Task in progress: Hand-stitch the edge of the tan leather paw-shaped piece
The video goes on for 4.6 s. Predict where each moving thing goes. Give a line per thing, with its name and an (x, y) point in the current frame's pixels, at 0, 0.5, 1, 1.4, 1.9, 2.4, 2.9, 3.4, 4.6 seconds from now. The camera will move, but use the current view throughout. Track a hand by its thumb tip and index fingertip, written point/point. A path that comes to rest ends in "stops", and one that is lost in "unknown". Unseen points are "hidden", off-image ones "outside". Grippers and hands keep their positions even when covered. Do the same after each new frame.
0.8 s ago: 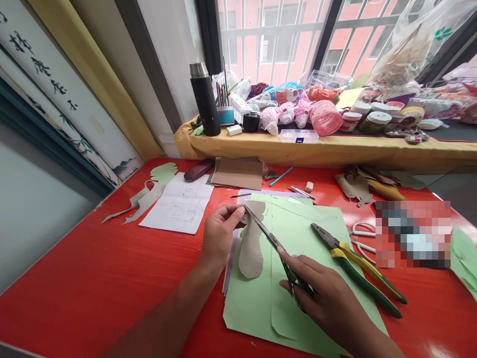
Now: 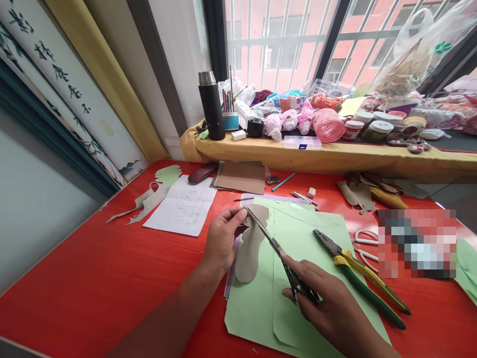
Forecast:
black-handled metal scissors: (279, 253) (282, 252) (280, 255) (281, 255) (281, 255) (280, 253) (279, 255) (281, 257) (288, 269)
right hand: (291, 285)/(278, 252) (293, 280)/(278, 253) (290, 287)/(276, 255) (289, 289)/(278, 255) (288, 288)/(278, 251) (291, 285)/(275, 254) (289, 289)/(277, 254) (288, 293)/(278, 255) (316, 299)/(281, 259)

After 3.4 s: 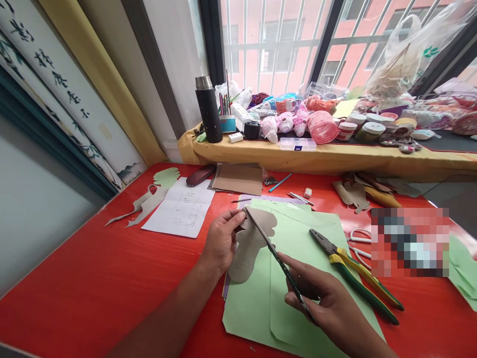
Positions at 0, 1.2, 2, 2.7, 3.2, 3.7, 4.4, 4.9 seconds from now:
black-handled metal scissors: (277, 257) (284, 267) (284, 266) (283, 266) (284, 267) (284, 267) (288, 263) (289, 262)
right hand: (284, 291)/(275, 255) (309, 296)/(277, 258) (307, 295)/(279, 258) (305, 292)/(277, 257) (306, 293)/(278, 257) (305, 297)/(277, 256) (310, 289)/(281, 253) (311, 286)/(284, 252)

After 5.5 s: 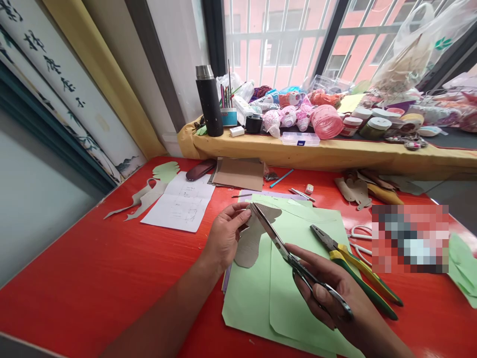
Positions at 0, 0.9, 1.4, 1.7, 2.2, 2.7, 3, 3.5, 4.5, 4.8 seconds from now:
tan leather paw-shaped piece: (250, 235) (283, 237) (281, 244) (280, 243) (280, 241) (280, 239) (280, 239) (282, 242) (284, 234) (288, 242)
black-handled metal scissors: (288, 259) (311, 235) (330, 235) (328, 239) (326, 241) (327, 243) (326, 243) (328, 244) (319, 244) (315, 239)
left hand: (254, 209)/(249, 205) (288, 255)/(293, 258) (289, 269)/(291, 274) (294, 271)/(291, 274) (291, 268)/(293, 274) (289, 269)/(291, 273) (289, 266)/(291, 273) (288, 270)/(294, 274) (280, 244)/(280, 244) (285, 253)/(286, 254)
right hand: (312, 283)/(283, 247) (312, 255)/(303, 238) (330, 248)/(317, 232) (326, 249)/(315, 234) (322, 251)/(312, 235) (324, 254)/(313, 235) (324, 254)/(311, 236) (326, 251)/(313, 235) (318, 249)/(303, 241) (308, 255)/(298, 238)

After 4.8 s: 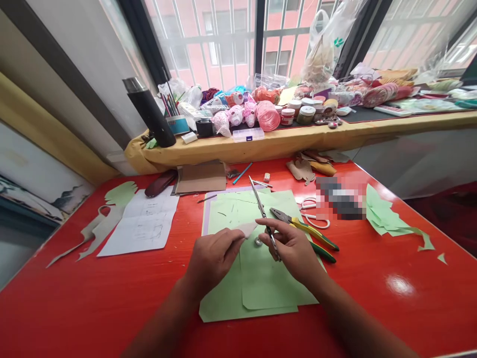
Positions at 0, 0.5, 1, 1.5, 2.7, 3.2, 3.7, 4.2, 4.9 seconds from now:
tan leather paw-shaped piece: (243, 230) (248, 240) (247, 219) (246, 226) (204, 214) (204, 211) (206, 211) (196, 211) (182, 216)
black-handled metal scissors: (265, 220) (268, 214) (259, 218) (259, 221) (240, 238) (239, 239) (241, 239) (245, 240) (201, 238)
left hand: (241, 240)/(243, 240) (249, 245)/(246, 254) (250, 239)/(256, 238) (239, 228)/(238, 228) (197, 208)/(198, 208) (201, 208)/(201, 210) (202, 209)/(203, 211) (183, 205)/(184, 207) (166, 207)/(168, 208)
right hand: (259, 235)/(254, 223) (260, 231)/(261, 235) (255, 241)/(250, 238) (254, 243)/(248, 232) (247, 267)/(230, 254) (246, 267)/(232, 257) (246, 266)/(234, 259) (243, 265)/(235, 252) (208, 264)/(205, 260)

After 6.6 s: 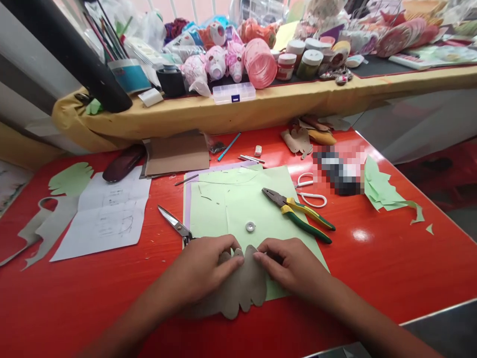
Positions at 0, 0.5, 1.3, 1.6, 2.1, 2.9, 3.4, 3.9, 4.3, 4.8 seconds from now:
tan leather paw-shaped piece: (236, 286) (245, 256) (246, 255) (246, 253) (246, 253) (245, 253) (232, 255) stops
thin silver pen refill: (186, 180) (186, 180) (186, 180) (186, 180) (186, 180) (186, 180) (186, 180) (190, 177) (186, 166) (210, 183)
left hand: (241, 256)/(239, 261) (240, 228)/(239, 233) (246, 222)/(245, 225) (246, 223)/(246, 225) (245, 222)/(246, 225) (246, 221)/(245, 226) (231, 204)/(234, 205) (188, 179)/(186, 183) (188, 164)/(189, 158) (212, 184)/(212, 179)
right hand: (257, 254)/(261, 265) (256, 230)/(266, 243) (256, 231)/(265, 241) (256, 225)/(260, 233) (256, 225)/(261, 234) (254, 222)/(257, 228) stops

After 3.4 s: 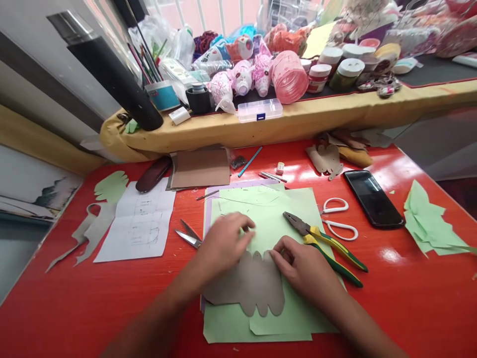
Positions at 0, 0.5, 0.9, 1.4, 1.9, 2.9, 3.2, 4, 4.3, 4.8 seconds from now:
tan leather paw-shaped piece: (249, 282) (247, 282) (247, 283) (246, 282) (248, 282) (262, 287) (262, 288) (267, 289) (268, 290) (265, 295)
thin silver pen refill: (207, 195) (211, 193) (210, 190) (233, 210) (239, 227) (260, 245) (261, 247) (269, 251) hidden hidden
left hand: (251, 229)/(253, 229) (209, 194)/(207, 198) (211, 188)/(212, 181) (234, 210)/(234, 206) (244, 223)/(243, 224) (267, 248)/(272, 250) (266, 250)/(274, 252) (269, 253)/(278, 257) stops
right hand: (273, 251)/(278, 258) (273, 250)/(279, 258) (273, 251)/(279, 258) (272, 251)/(279, 258) (273, 252)/(278, 258) (274, 251)/(277, 257) (275, 252)/(277, 257) (277, 254)/(274, 256) (297, 251)/(294, 245) (314, 253)/(312, 231)

